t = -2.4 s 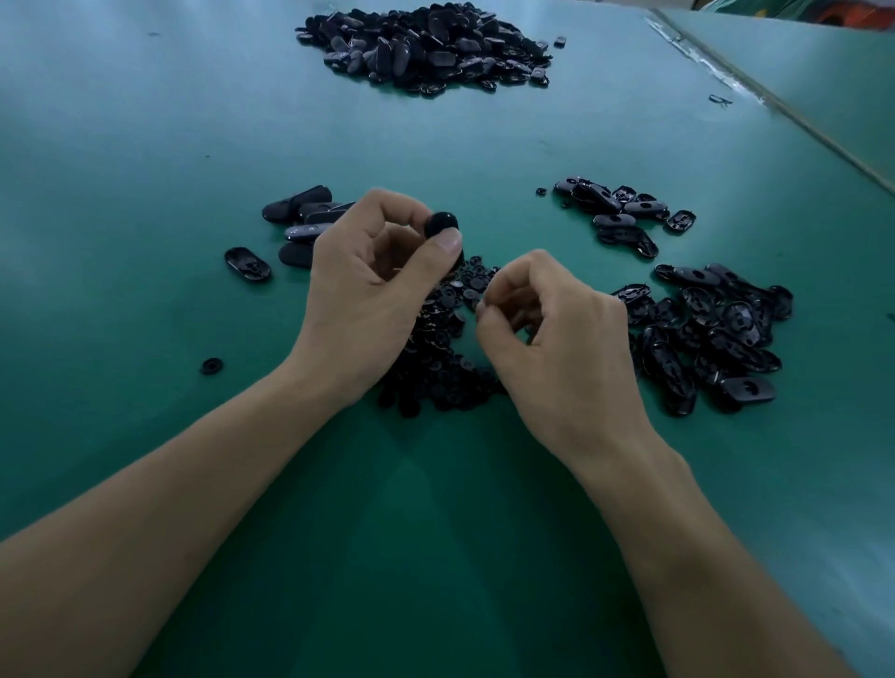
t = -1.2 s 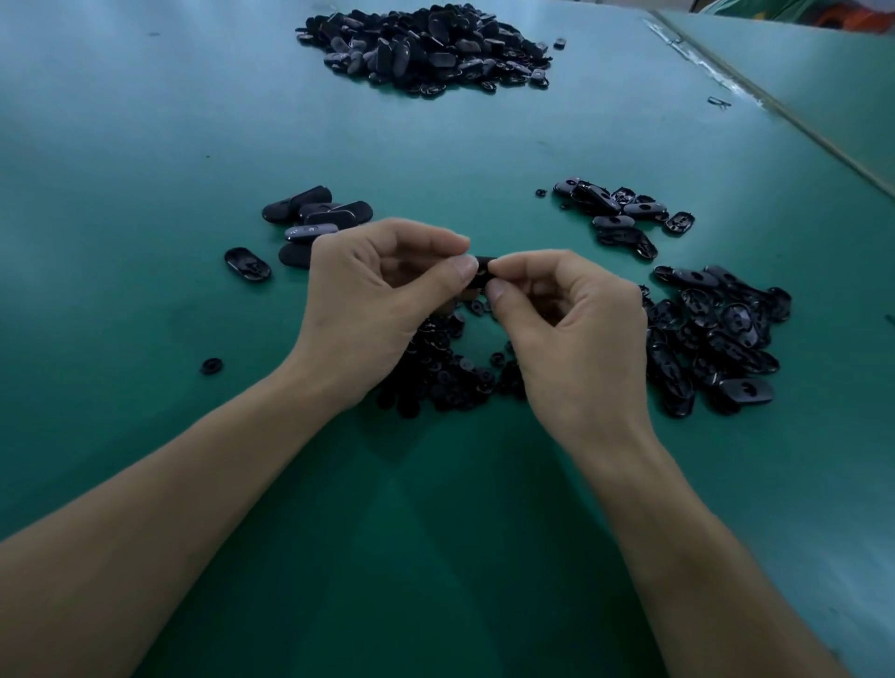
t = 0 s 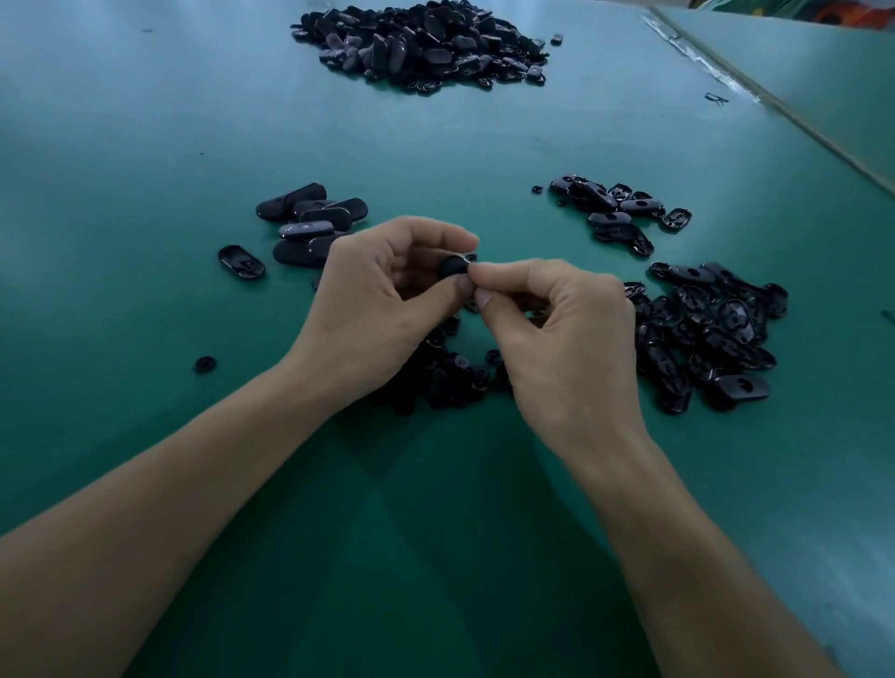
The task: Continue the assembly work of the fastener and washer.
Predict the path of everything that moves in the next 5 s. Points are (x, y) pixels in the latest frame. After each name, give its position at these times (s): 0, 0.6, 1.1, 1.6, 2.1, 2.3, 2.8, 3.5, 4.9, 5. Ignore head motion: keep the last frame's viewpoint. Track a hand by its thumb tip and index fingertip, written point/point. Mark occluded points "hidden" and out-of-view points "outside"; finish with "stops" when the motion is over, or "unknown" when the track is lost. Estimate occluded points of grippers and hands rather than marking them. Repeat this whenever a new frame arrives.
black oval fastener shell: (454, 267) (471, 272) (469, 276) (435, 243) (335, 229) (326, 231) (327, 234) stops
black oval fastener shell: (610, 219) (610, 219) (610, 219) (610, 219) (612, 220) (612, 220) (613, 220) (470, 263) (457, 249) (458, 250)
left hand: (470, 284)/(474, 246) (477, 288)/(475, 247) (472, 294)/(469, 257) (434, 245)/(430, 215) (338, 219)/(340, 196) (331, 216)/(323, 195) (435, 221)/(429, 229) (483, 275)/(467, 249) (445, 251)/(445, 238) (444, 254)/(445, 238)
right hand: (482, 285)/(467, 262) (486, 291)/(484, 271) (484, 292)/(486, 279) (498, 279)/(493, 238) (625, 248)/(608, 217) (638, 245)/(613, 228) (631, 233)/(617, 208) (495, 263)/(492, 250) (496, 300)/(502, 309) (496, 302)/(501, 307)

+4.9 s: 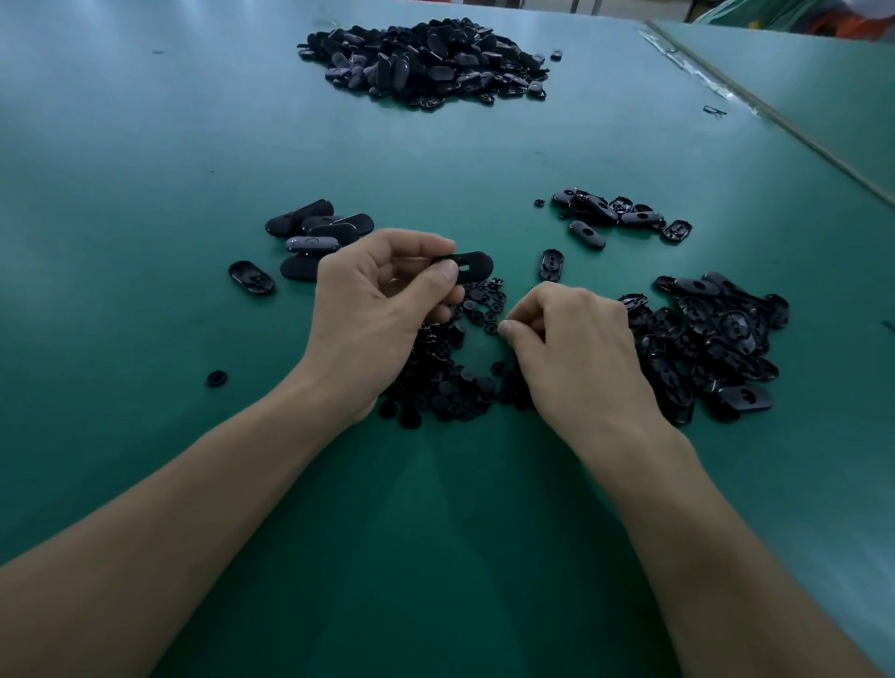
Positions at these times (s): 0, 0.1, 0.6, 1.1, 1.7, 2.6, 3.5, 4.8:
black oval fastener shell: (464, 267) (465, 268) (471, 277) (476, 280) (484, 281) (482, 281) (488, 292) (493, 299)
left hand: (452, 268)/(452, 255) (451, 270)/(452, 255) (461, 277)/(465, 261) (466, 281)/(470, 261) (471, 290)/(475, 275) (471, 288)/(474, 271) (480, 300)/(490, 283) (487, 309)/(499, 289)
right hand: (502, 314)/(508, 323) (502, 316)/(507, 321) (502, 293)/(489, 283) (493, 308)/(487, 290) (485, 308)/(481, 286) (474, 299)/(487, 299) (496, 302)/(492, 282) (507, 296)/(525, 297)

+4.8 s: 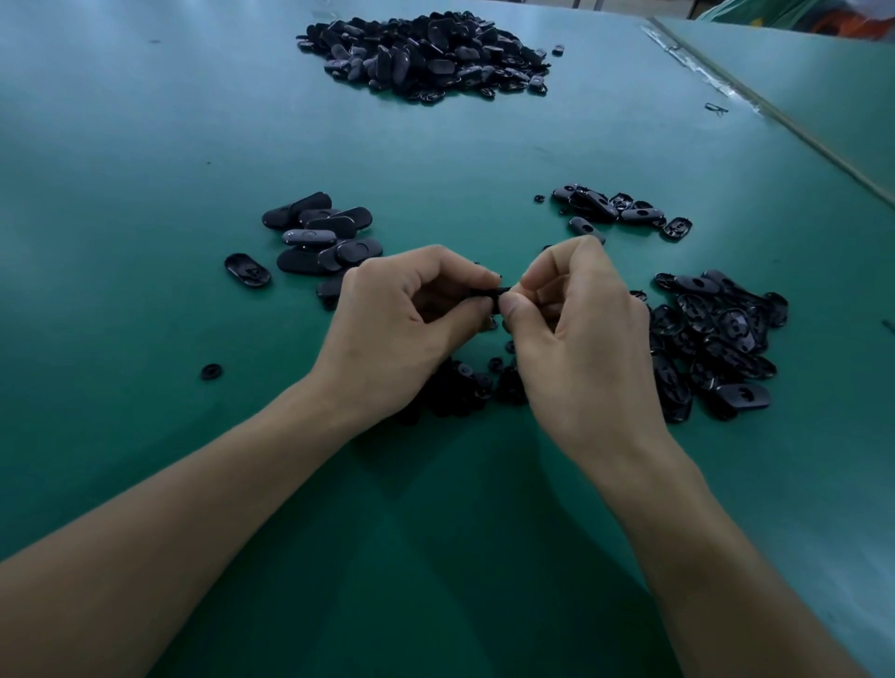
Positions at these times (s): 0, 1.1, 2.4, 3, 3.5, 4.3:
black oval fastener shell: (492, 294) (472, 281) (488, 285) (482, 289) (327, 210) hidden
black oval fastener shell: (552, 253) (552, 253) (552, 253) (552, 253) (554, 256) (475, 247)
left hand: (487, 304)/(499, 283) (476, 291)/(482, 272) (490, 298)/(488, 269) (482, 302)/(479, 280) (339, 202)/(341, 175) (437, 207)/(435, 225)
right hand: (507, 291)/(525, 292) (497, 288)/(475, 268) (498, 299)/(496, 275) (497, 298)/(494, 281) (549, 251)/(564, 248) (497, 246)/(490, 234)

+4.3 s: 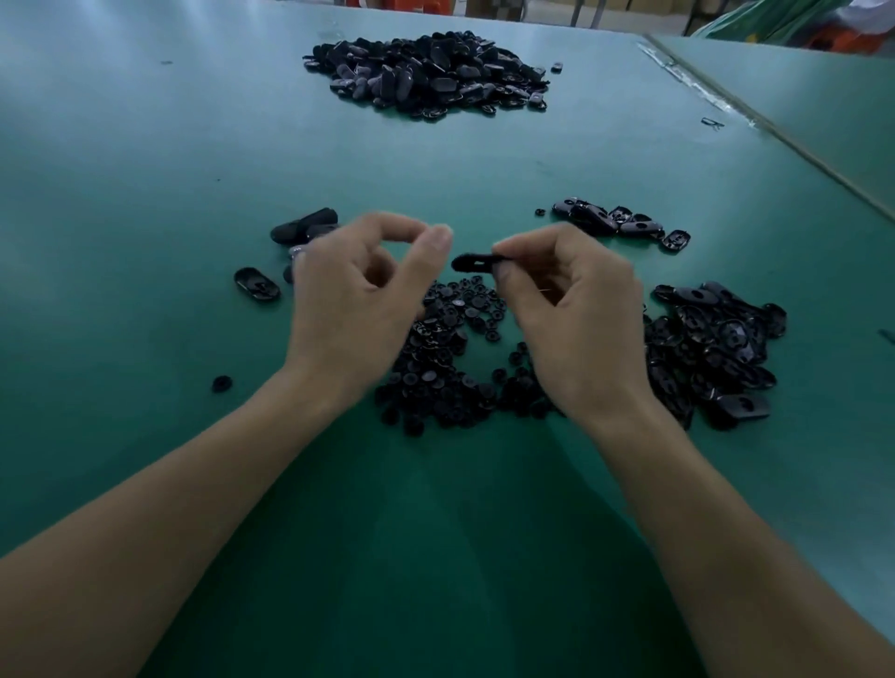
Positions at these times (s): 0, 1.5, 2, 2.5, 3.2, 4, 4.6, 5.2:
black oval fastener shell: (478, 263) (459, 274) (474, 291) (461, 286) (472, 281) (481, 293) (474, 294) (476, 306)
small black round washer: hidden (511, 294) (494, 287) (496, 286) hidden hidden hidden hidden
left hand: (441, 224)/(439, 241) (450, 279)/(451, 258) (491, 315)/(480, 267) (464, 272)/(460, 270) (455, 280)/(457, 263) (478, 308)/(482, 287) (475, 307)/(477, 287) (477, 320)/(480, 296)
right hand: (499, 261)/(492, 249) (501, 294)/(496, 269) (494, 291)/(491, 276) (492, 292)/(493, 267) (490, 290)/(500, 290) (486, 306)/(485, 302) (492, 299)/(488, 263) (491, 315)/(493, 308)

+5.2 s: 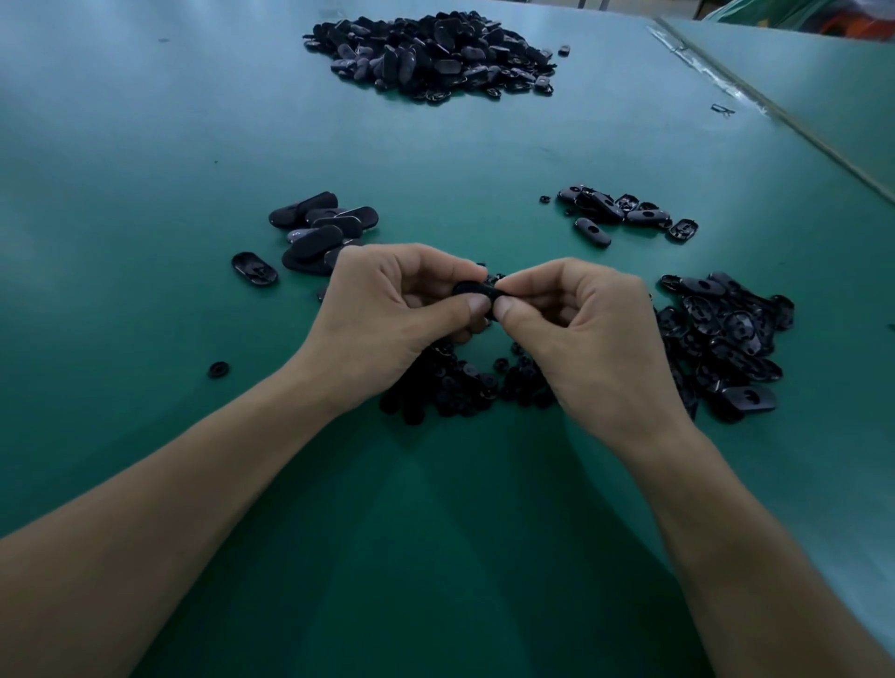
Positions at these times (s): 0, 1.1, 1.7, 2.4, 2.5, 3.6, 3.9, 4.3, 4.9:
black oval fastener shell: (592, 232) (588, 238) (467, 269) (427, 238) (429, 241) (440, 261) (436, 269) (421, 260) (448, 272)
left hand: (479, 307)/(483, 282) (324, 204)/(299, 149) (453, 279)/(453, 264) (415, 254)/(415, 241) (417, 256)/(417, 243) (444, 291)/(447, 261) (443, 298)/(449, 269) (437, 284)/(434, 261) (450, 292)/(446, 271)
right hand: (494, 302)/(495, 295) (590, 253)/(582, 219) (474, 285)/(479, 260) (470, 313)/(469, 306) (474, 307)/(469, 308) (458, 290)/(452, 271) (455, 291)/(441, 275) (449, 286)/(439, 259) (464, 298)/(460, 281)

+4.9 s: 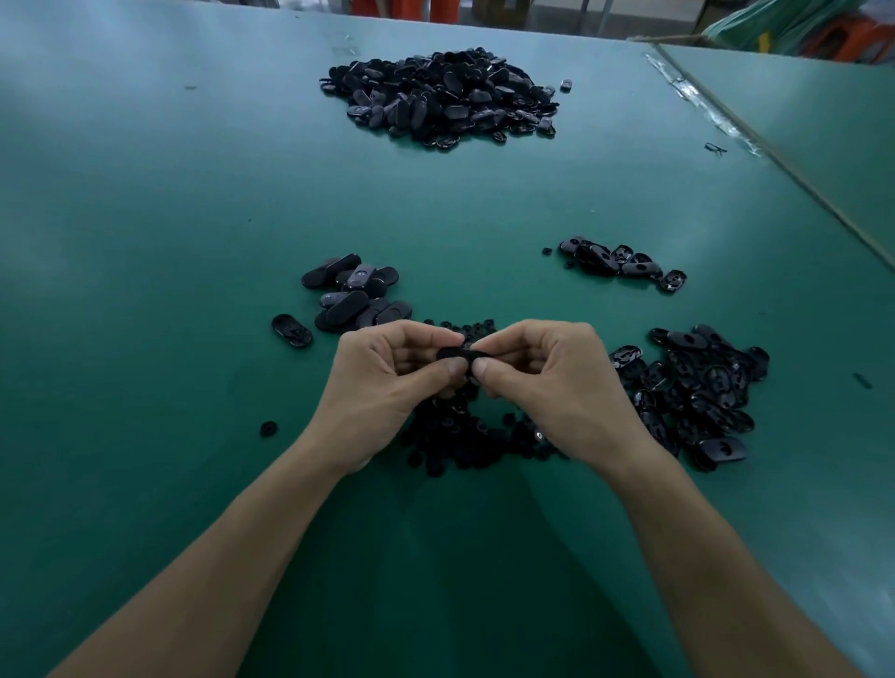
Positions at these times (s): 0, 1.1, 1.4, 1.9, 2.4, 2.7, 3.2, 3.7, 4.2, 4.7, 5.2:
black oval fastener shell: (463, 355) (371, 303) (362, 298) stops
black oval fastener shell: (640, 268) (634, 275) (633, 277) (621, 266) (477, 339) (470, 340) (462, 349) (497, 317) (444, 332) (443, 349) (462, 354)
left hand: (464, 367)/(460, 344) (363, 301)/(366, 281) (355, 295)/(345, 264) (440, 327)/(438, 328) (466, 352)/(465, 323) (461, 353)/(460, 326) (453, 341)/(453, 329) (440, 339)/(450, 328) (427, 341)/(431, 324) (434, 357)/(436, 347) (452, 349)/(446, 334)
right hand: (475, 367)/(472, 354) (630, 280)/(624, 258) (621, 284)/(617, 270) (610, 276)/(616, 265) (488, 354)/(478, 332) (480, 355)/(471, 332) (463, 363)/(456, 340) (511, 318)/(499, 326) (594, 326)/(576, 314) (455, 352)/(449, 341) (476, 352)/(471, 344)

